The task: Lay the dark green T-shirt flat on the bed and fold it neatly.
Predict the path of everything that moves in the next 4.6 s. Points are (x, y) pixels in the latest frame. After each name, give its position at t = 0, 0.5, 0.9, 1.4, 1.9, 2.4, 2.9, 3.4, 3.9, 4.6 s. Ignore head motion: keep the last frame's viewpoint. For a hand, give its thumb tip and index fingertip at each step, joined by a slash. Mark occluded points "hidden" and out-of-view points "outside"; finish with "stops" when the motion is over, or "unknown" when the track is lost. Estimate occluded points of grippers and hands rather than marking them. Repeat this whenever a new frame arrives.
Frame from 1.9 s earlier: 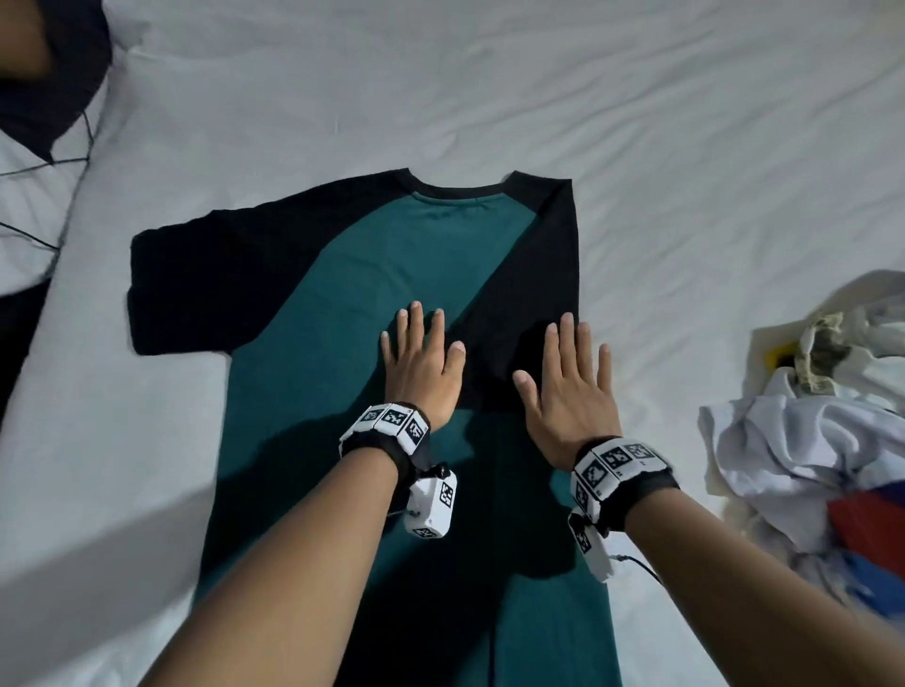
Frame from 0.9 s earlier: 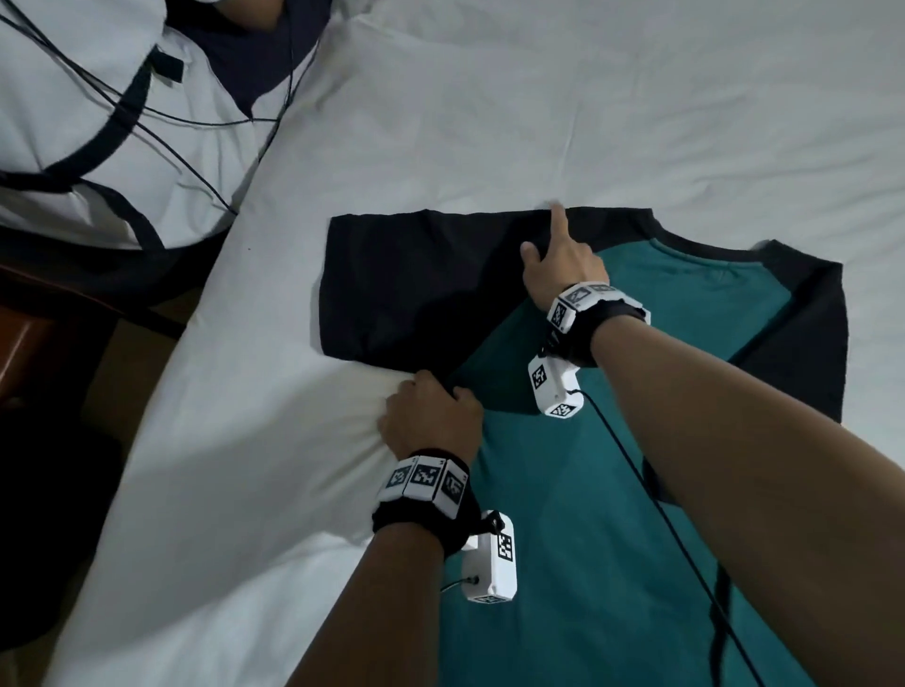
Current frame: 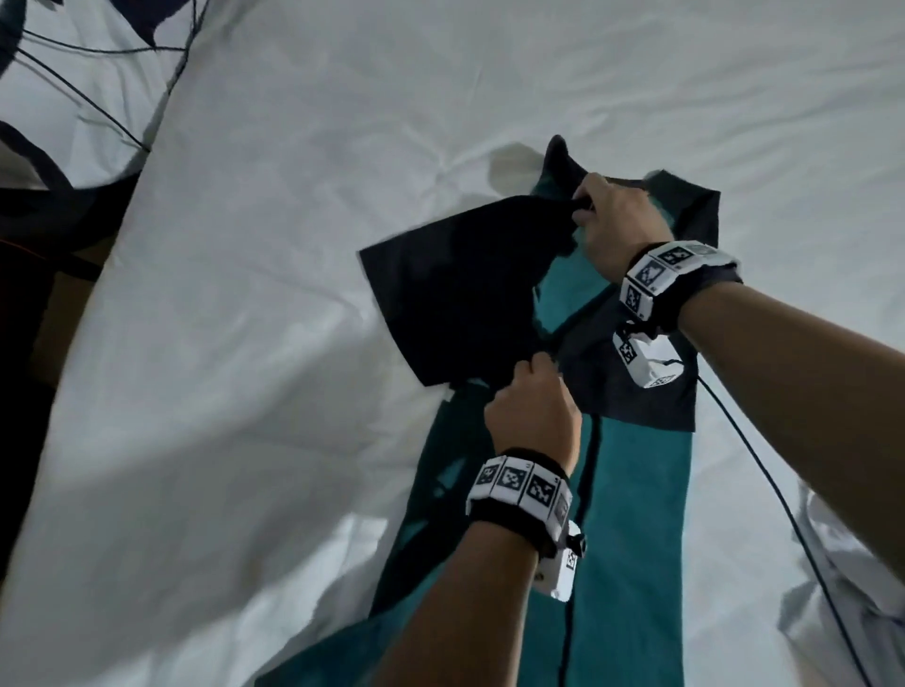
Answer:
dark green T-shirt with black sleeves: (573, 425) (562, 478) (548, 516) (560, 505) (563, 501) (563, 501) (572, 436) (575, 430) (579, 452) (563, 434)
left hand: (562, 377)/(550, 369) (500, 536)/(479, 516) outside (494, 667)/(479, 580) (497, 658)/(481, 577) (482, 560)/(466, 540) (410, 281)/(405, 244) (454, 248)/(439, 244) (535, 336)/(513, 348) (531, 300)/(491, 319)
right hand: (580, 214)/(579, 201) (503, 445)/(542, 395) (530, 491)/(536, 463) (529, 454)/(546, 456) (480, 507)/(493, 443) (506, 483)/(534, 434) (442, 392)/(449, 363) (504, 342)/(501, 330) (666, 424)/(639, 400) (564, 395)/(603, 354)

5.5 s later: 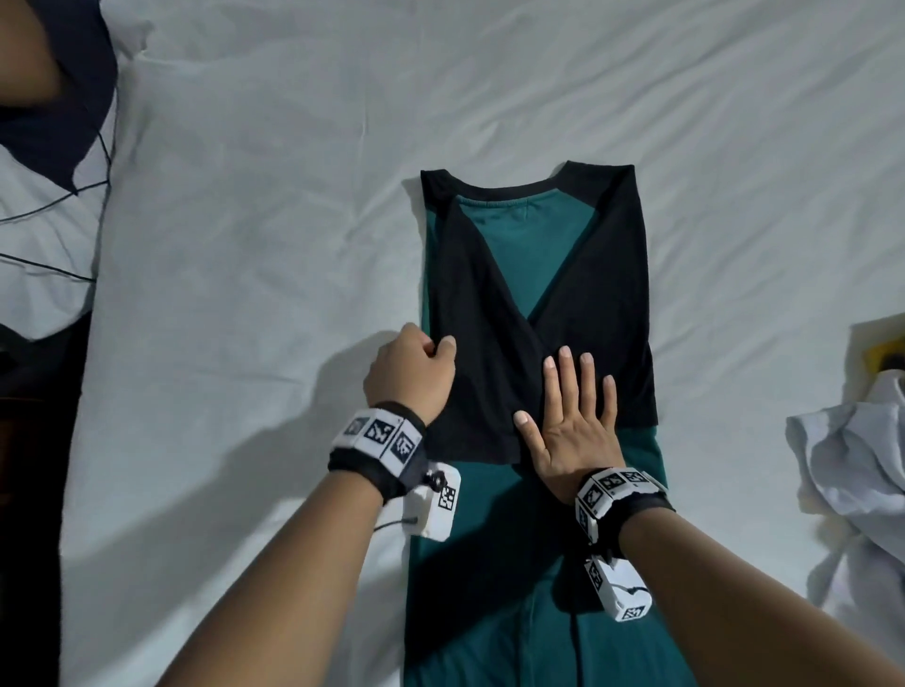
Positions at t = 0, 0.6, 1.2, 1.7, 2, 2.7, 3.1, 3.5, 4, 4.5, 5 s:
dark green T-shirt with black sleeves: (534, 446) (536, 461) (536, 461) (536, 461) (536, 461) (541, 457) (540, 406) (536, 364) stops
left hand: (446, 336)/(431, 353) (421, 386)/(403, 365) (461, 425)/(435, 378) outside outside outside (402, 439)/(420, 429) (412, 318)/(419, 302) (486, 377)/(468, 329) (511, 479)/(487, 429) (417, 483)/(394, 440)
right hand: (524, 412)/(554, 363) (522, 412)/(552, 360) (518, 413)/(551, 358) outside outside outside (704, 438)/(679, 411) (665, 321)/(645, 291) (558, 396)/(567, 343) (554, 485)/(561, 431) (645, 493)/(660, 437)

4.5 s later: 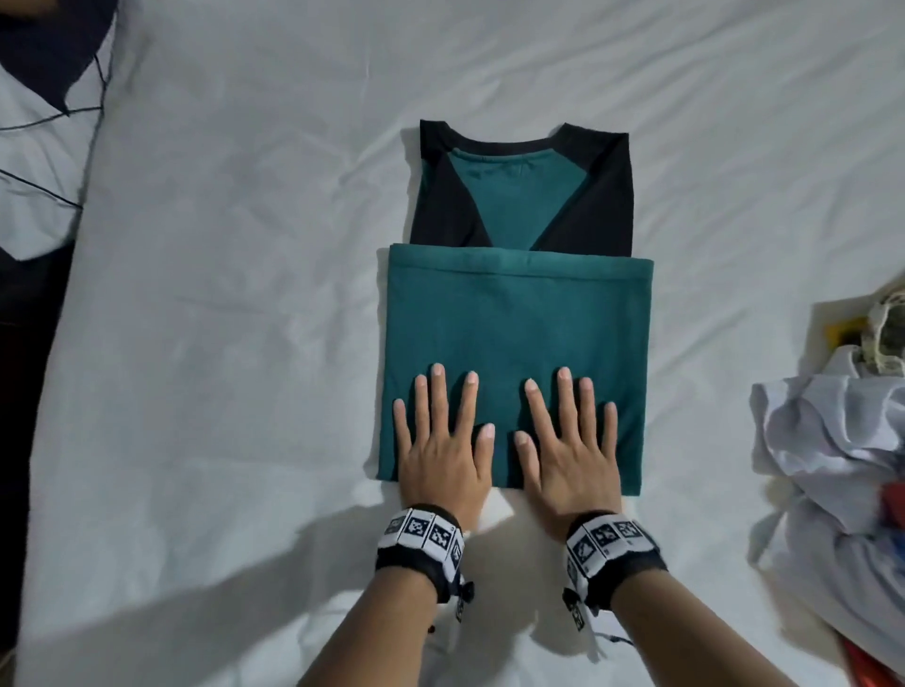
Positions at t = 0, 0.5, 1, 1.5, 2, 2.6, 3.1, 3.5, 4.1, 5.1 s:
dark green T-shirt with black sleeves: (519, 312) (519, 312) (519, 312) (523, 398) (534, 518) (524, 414) (525, 411) (525, 411) (525, 411) (625, 419)
left hand: (484, 428)/(465, 379) (392, 425)/(373, 384) (404, 500)/(402, 454) (397, 537)/(403, 554) (388, 553)/(365, 569) (413, 314)/(408, 322) (523, 394)/(521, 342) (446, 370)/(424, 326) (439, 460)/(421, 413) (773, 409)/(717, 407)
right hand: (524, 435)/(536, 386) (610, 448)/(629, 398) (612, 503)/(617, 452) (664, 572)/(625, 537) (696, 590)/(658, 559) (661, 342)/(647, 333) (548, 404)/(551, 355) (599, 397)/(620, 353) (591, 475)/(608, 426) (740, 474)/(764, 458)

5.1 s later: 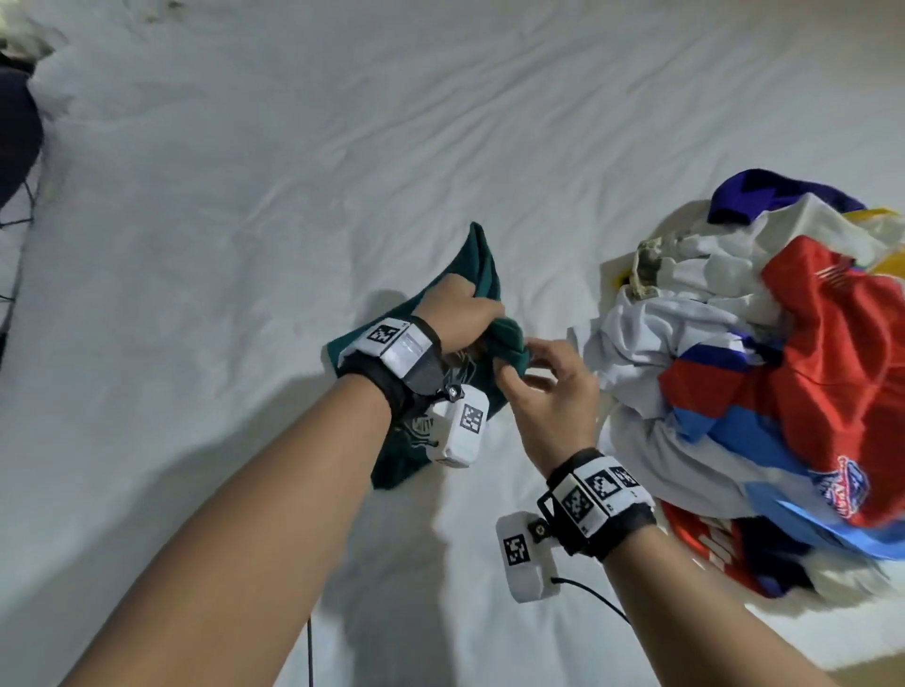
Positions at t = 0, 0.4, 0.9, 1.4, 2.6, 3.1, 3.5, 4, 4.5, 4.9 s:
dark green T-shirt with black sleeves: (438, 354) (465, 328) (396, 428) (401, 427) stops
left hand: (506, 313)/(483, 325) (370, 345)/(383, 336) (285, 489)/(281, 485) (310, 516)/(316, 523) (299, 499)/(306, 487) (291, 413)/(289, 417) (297, 406)/(295, 417) (293, 479)/(303, 493) (383, 443)/(351, 401) (321, 435)/(284, 409)
right hand: (505, 366)/(512, 349) (386, 393)/(377, 377) (331, 512)/(322, 495) (498, 452)/(508, 441) (499, 435)/(500, 426) (474, 360)/(483, 366) (467, 354)/(475, 363) (493, 411)/(495, 422) (417, 445)/(431, 395) (464, 419)/(483, 374)

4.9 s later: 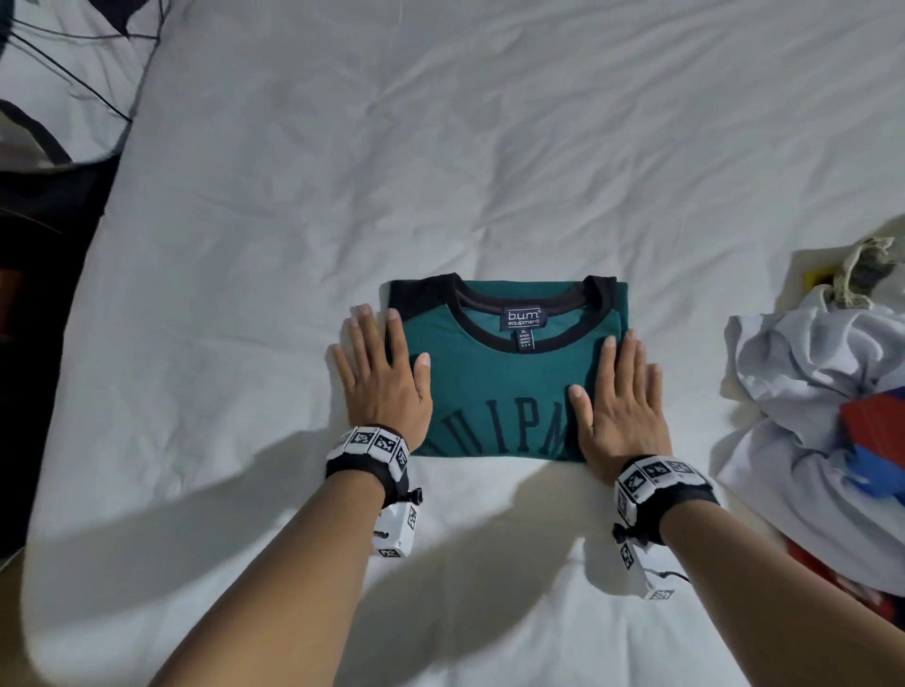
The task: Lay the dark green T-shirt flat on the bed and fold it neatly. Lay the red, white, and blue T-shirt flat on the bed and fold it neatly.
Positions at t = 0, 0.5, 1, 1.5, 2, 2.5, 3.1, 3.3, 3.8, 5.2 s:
dark green T-shirt with black sleeves: (509, 368) (504, 369) (299, 413) (264, 403) stops
red, white and blue T-shirt: (875, 442) (875, 442) (875, 442) (875, 442) (875, 442) (875, 442) (826, 431) (812, 433) (852, 357) (850, 407)
left hand: (421, 354)/(387, 314) (399, 374)/(407, 343) (175, 426)/(186, 407) (238, 452)/(209, 403) (292, 442)/(293, 394) outside outside outside unknown
right hand: (581, 384)/(614, 340) (592, 388)/(608, 349) (391, 426)/(403, 379) (284, 453)/(307, 392) (391, 457)/(424, 415) outside outside outside outside unknown

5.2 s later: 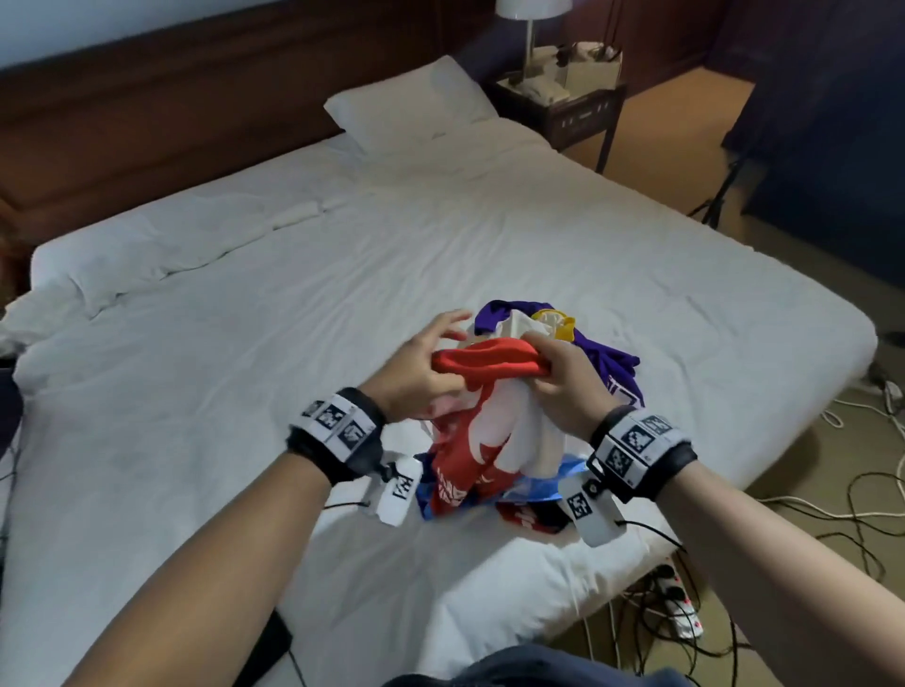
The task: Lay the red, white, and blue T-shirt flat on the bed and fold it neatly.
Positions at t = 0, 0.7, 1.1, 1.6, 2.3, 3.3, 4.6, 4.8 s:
red, white and blue T-shirt: (488, 425) (477, 434) (449, 433) (457, 452) (458, 475) (466, 458) (480, 445) (463, 430)
left hand: (459, 386)/(478, 330) (467, 369)/(479, 354) (356, 357)/(369, 333) (415, 392)/(424, 389) (461, 423)/(465, 408) (419, 394)/(429, 388) (434, 381)/(444, 386) (377, 351)/(385, 349)
right hand: (520, 372)/(516, 373) (490, 365)/(491, 354) (532, 407)/(541, 429) (487, 462)/(512, 462) (476, 432)/(470, 421) (491, 407)/(513, 431) (492, 411)/(512, 426) (521, 424)/(540, 446)

